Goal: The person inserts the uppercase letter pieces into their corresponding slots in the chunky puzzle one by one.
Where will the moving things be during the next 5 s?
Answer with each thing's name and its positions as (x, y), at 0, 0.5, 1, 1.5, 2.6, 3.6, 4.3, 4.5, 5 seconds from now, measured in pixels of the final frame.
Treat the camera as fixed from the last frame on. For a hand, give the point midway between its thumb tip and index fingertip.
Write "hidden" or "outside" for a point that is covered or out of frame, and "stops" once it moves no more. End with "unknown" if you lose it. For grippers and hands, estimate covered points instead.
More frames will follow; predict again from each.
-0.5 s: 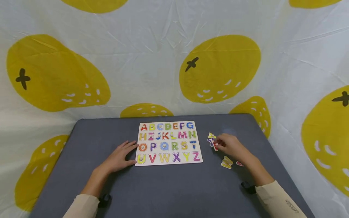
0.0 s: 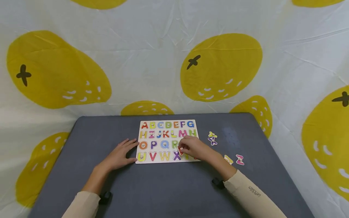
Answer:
red letter V piece: (181, 150) (156, 156) (152, 156) stops
yellow-orange letter W piece: (228, 160) (228, 160) (228, 160) (228, 160) (228, 160) (226, 161) (216, 156) (206, 153) (184, 154)
right hand: (183, 150) (159, 156) (154, 156) (153, 156) (184, 149) (231, 163) (221, 157) (211, 154) (185, 153)

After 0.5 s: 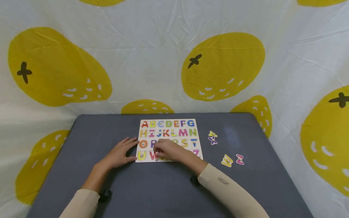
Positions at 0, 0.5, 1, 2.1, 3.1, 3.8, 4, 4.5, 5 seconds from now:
yellow-orange letter W piece: (227, 161) (227, 161) (227, 161) (227, 161) (227, 161) (216, 156) (206, 153) (184, 153) (165, 155)
right hand: (159, 155) (154, 155) (153, 155) (185, 148) (231, 163) (222, 156) (212, 154) (186, 153) (169, 156)

